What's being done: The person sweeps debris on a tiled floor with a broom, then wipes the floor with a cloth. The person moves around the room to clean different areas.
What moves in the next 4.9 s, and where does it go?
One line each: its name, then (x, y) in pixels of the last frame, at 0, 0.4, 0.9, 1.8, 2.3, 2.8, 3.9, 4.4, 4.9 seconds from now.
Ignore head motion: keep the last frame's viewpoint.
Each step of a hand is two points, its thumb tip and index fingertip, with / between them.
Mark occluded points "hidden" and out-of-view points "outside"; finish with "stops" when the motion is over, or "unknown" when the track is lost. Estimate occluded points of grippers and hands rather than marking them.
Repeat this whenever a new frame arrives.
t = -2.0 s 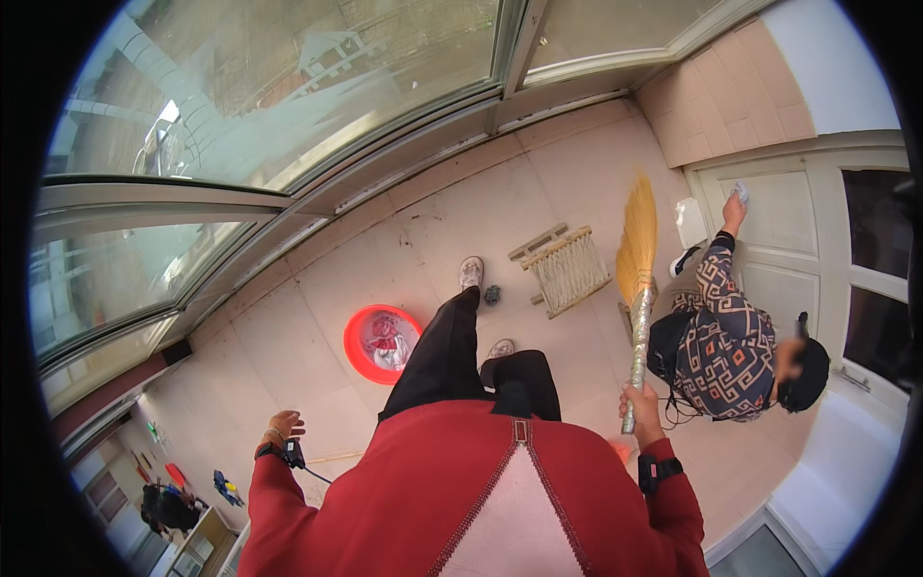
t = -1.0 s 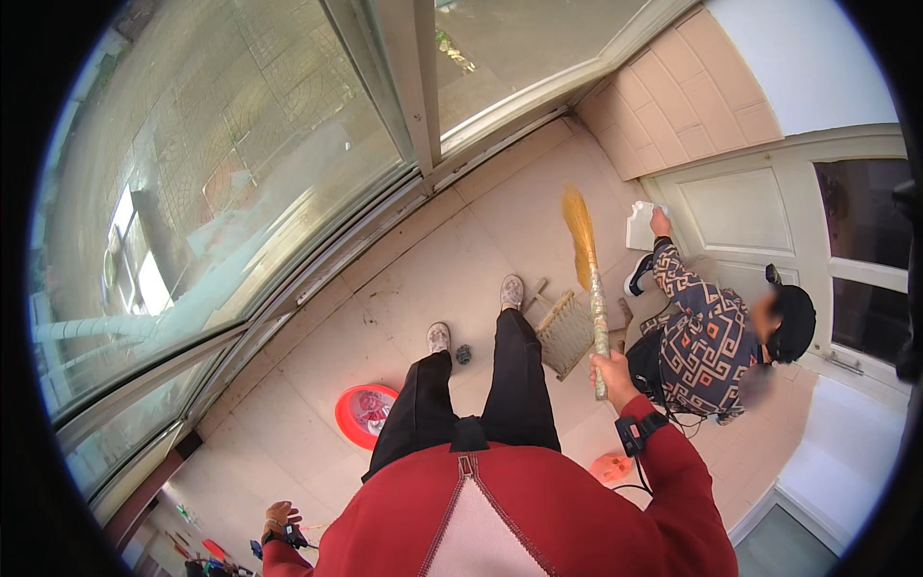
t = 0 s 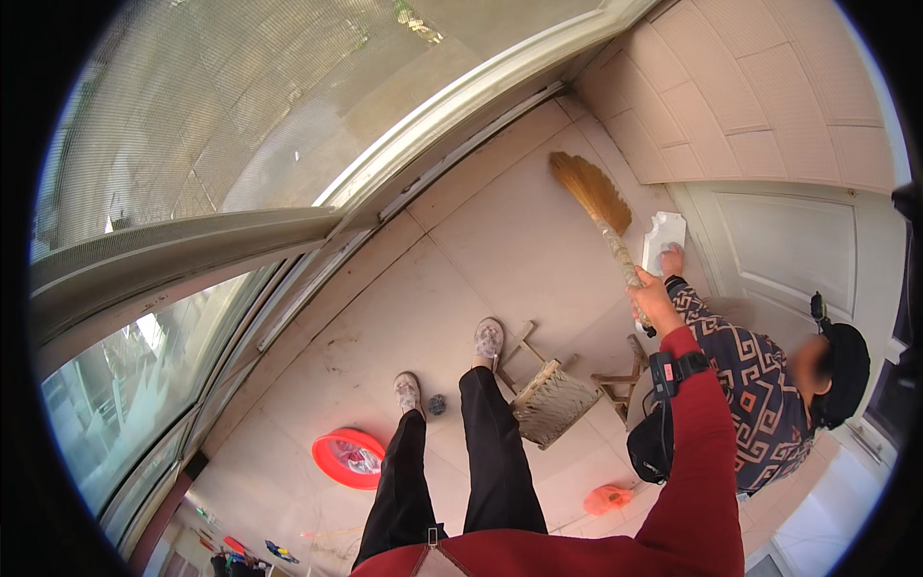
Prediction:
straw hand broom: (606, 225) (614, 159) (614, 157) (613, 242) (413, 355) (402, 321) (336, 456) (339, 434) (302, 461)
left hand: (299, 562)/(303, 561) (309, 558)/(313, 558) (319, 562)/(325, 561) (328, 558)/(330, 556) (311, 556)/(316, 554) (312, 555)/(316, 552) outside outside outside
right hand: (628, 291)/(630, 267) (614, 203)/(615, 198) (611, 220)/(618, 209) (601, 289)/(613, 272) (456, 425)/(456, 394) (423, 379)/(427, 357) (365, 489)/(363, 470) (373, 476)/(376, 456) (327, 482)/(323, 467)

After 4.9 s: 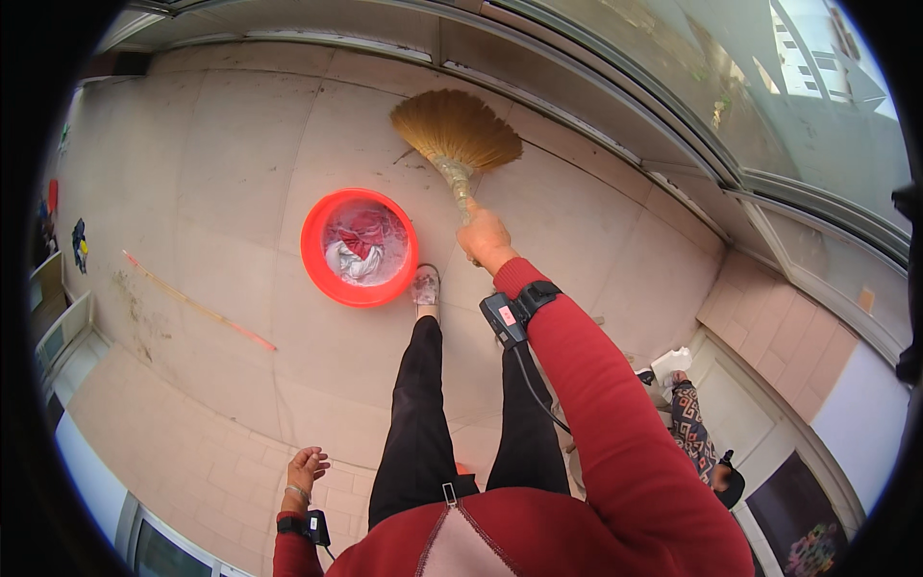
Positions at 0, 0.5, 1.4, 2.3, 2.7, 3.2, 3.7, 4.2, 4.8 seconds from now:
straw hand broom: (456, 162) (524, 230) (405, 201) (427, 211) (237, 189) (182, 197) (154, 217) (269, 169) (184, 117)
left hand: (314, 454)/(318, 451) (300, 447)/(305, 444) (307, 479)/(310, 474) (284, 487)/(288, 484) (211, 461)/(214, 459) (209, 452)/(214, 450) (208, 451)/(212, 448) (193, 447)/(198, 445) (139, 382)/(144, 381)
right hand: (467, 228)/(469, 202) (511, 299)/(525, 286) (450, 304)/(458, 282) (437, 304)/(443, 306) (245, 226)/(251, 230) (200, 260)/(204, 261) (165, 244)/(170, 246) (266, 211)/(275, 210) (185, 158)/(195, 152)

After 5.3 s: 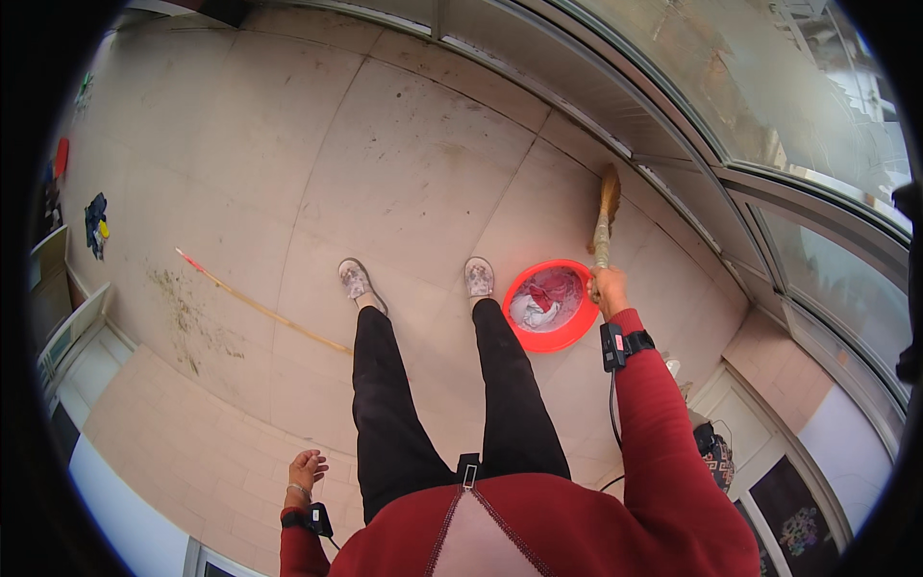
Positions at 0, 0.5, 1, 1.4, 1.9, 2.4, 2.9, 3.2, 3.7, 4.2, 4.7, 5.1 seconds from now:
straw hand broom: (604, 219) (342, 126) (428, 249) (267, 175) (423, 274) (310, 241) (374, 328) (289, 275) (255, 241) (208, 166) (360, 98) (350, 56)
left hand: (314, 455)/(318, 453) (258, 442)/(262, 439) (240, 434)/(245, 432) (233, 433)/(237, 431) (245, 429)/(250, 426) (268, 467)/(271, 462) (305, 499)/(309, 496) (263, 472)/(266, 468) (229, 469)/(233, 465) (208, 433)/(213, 428) (175, 379)/(181, 376) (162, 351)/(168, 350)
right hand: (586, 267)/(589, 269) (353, 190)/(357, 191) (421, 288)/(424, 291) (276, 220)/(280, 218) (422, 329)/(430, 325) (364, 333)/(373, 301) (421, 394)/(415, 370) (318, 329)/(318, 306) (292, 337)/(307, 309) (216, 200)/(221, 194) (341, 184)/(371, 173) (336, 94)/(341, 92)

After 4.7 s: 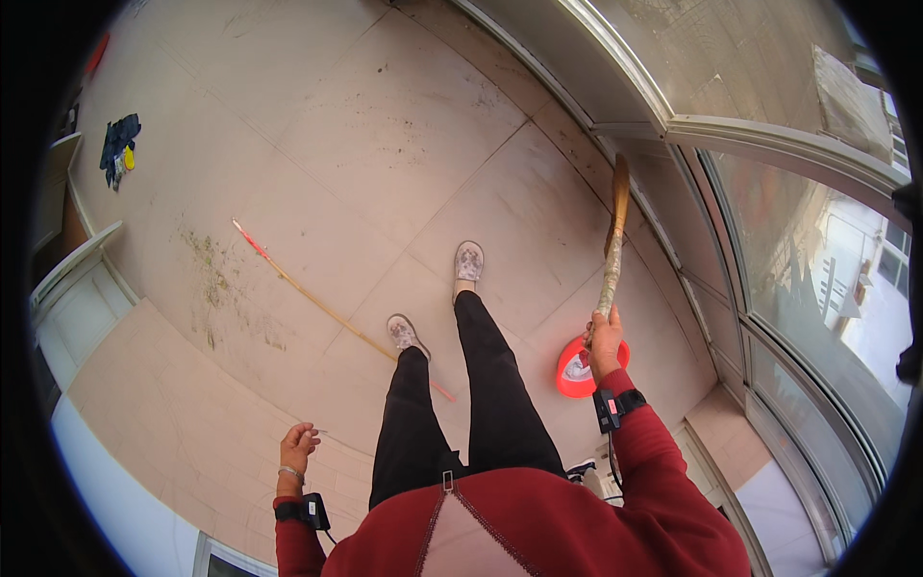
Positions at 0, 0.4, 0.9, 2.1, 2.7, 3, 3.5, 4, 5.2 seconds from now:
straw hand broom: (616, 238) (595, 169) (515, 107) (414, 150) (279, 82) (434, 124) (410, 22) outside (343, 24)
left hand: (308, 431)/(310, 426) (305, 408)/(307, 404) (260, 367)/(264, 363) (185, 333)/(191, 330) (178, 333)/(184, 331) (171, 332)/(176, 329) (153, 273)/(160, 272) (164, 240)/(170, 238) (152, 277)/(157, 275)
right hand: (595, 312)/(606, 302) (575, 202)/(577, 199) (527, 202)/(542, 182) (389, 196)/(400, 198) (282, 171)/(312, 153) (416, 183)/(432, 180) (405, 103)/(435, 88) (404, 47)/(418, 44) (351, 55)/(368, 41)

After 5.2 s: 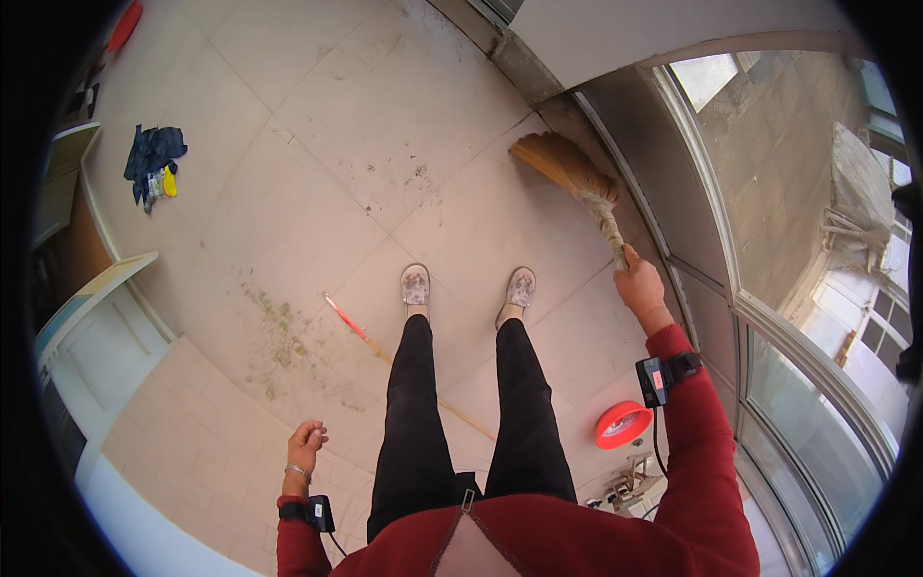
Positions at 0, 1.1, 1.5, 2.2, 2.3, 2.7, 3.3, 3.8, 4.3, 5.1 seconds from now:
straw hand broom: (590, 193) (501, 162) (441, 173) (399, 214) (426, 213) (544, 282) (257, 125) (319, 188) (318, 233) (213, 180)
left hand: (318, 430)/(320, 423) (328, 419)/(331, 413) (294, 434)/(297, 427) (281, 472)/(283, 464) (271, 473)/(273, 466) (229, 423)/(232, 419) (144, 348)/(148, 345) (179, 388)/(183, 385) (196, 393)/(200, 390) (150, 367)/(154, 363)
right hand: (619, 265)/(623, 239) (494, 224)/(496, 218) (487, 280)/(496, 245) (459, 314)/(467, 279) (500, 349)/(511, 310) (521, 338)/(528, 335) (236, 168)/(243, 167) (346, 328)/(354, 323) (330, 305)/(334, 316) (219, 242)/(226, 255)

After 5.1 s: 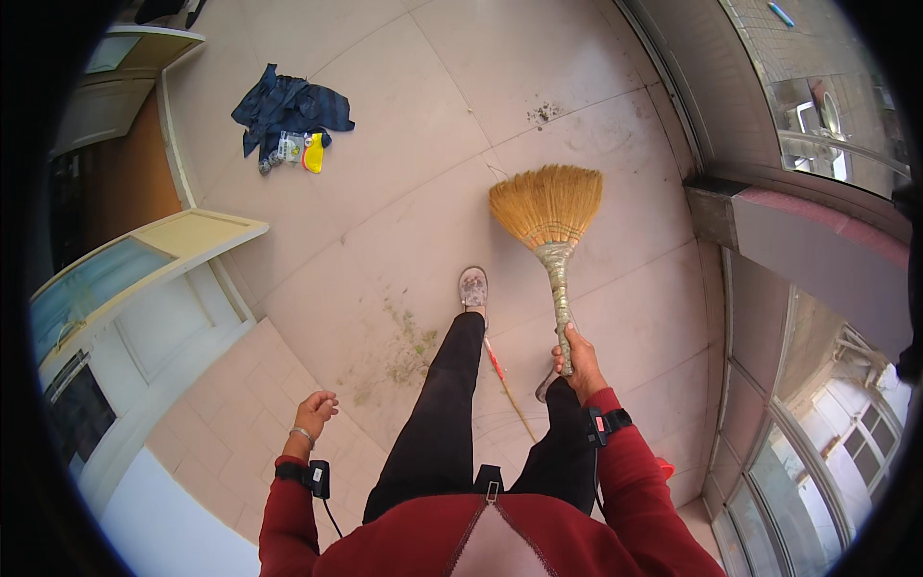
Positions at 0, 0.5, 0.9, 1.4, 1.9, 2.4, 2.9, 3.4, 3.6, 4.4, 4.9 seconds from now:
straw hand broom: (552, 242) (561, 138) (706, 214) (699, 137) (702, 73) (627, 20) (614, 64) outside (552, 61) outside outside
left hand: (329, 401)/(333, 396) (335, 391)/(339, 386) (337, 381)/(340, 378) (323, 189)/(327, 192) (280, 176)/(285, 180) (293, 205)/(298, 207) (287, 215)/(294, 217) (267, 221)/(274, 221) (275, 258)/(283, 257) (241, 226)/(249, 223) (238, 210)/(247, 211)
right hand: (568, 319)/(559, 328) (588, 214)/(583, 229) (723, 321)/(725, 318) (675, 152)/(674, 155) (689, 122)/(698, 125) (648, 63)/(641, 64) (590, 86)/(596, 89) (535, 44)/(547, 41) (599, 157)/(605, 115) (520, 6)/outside (524, 33)/(527, 24)

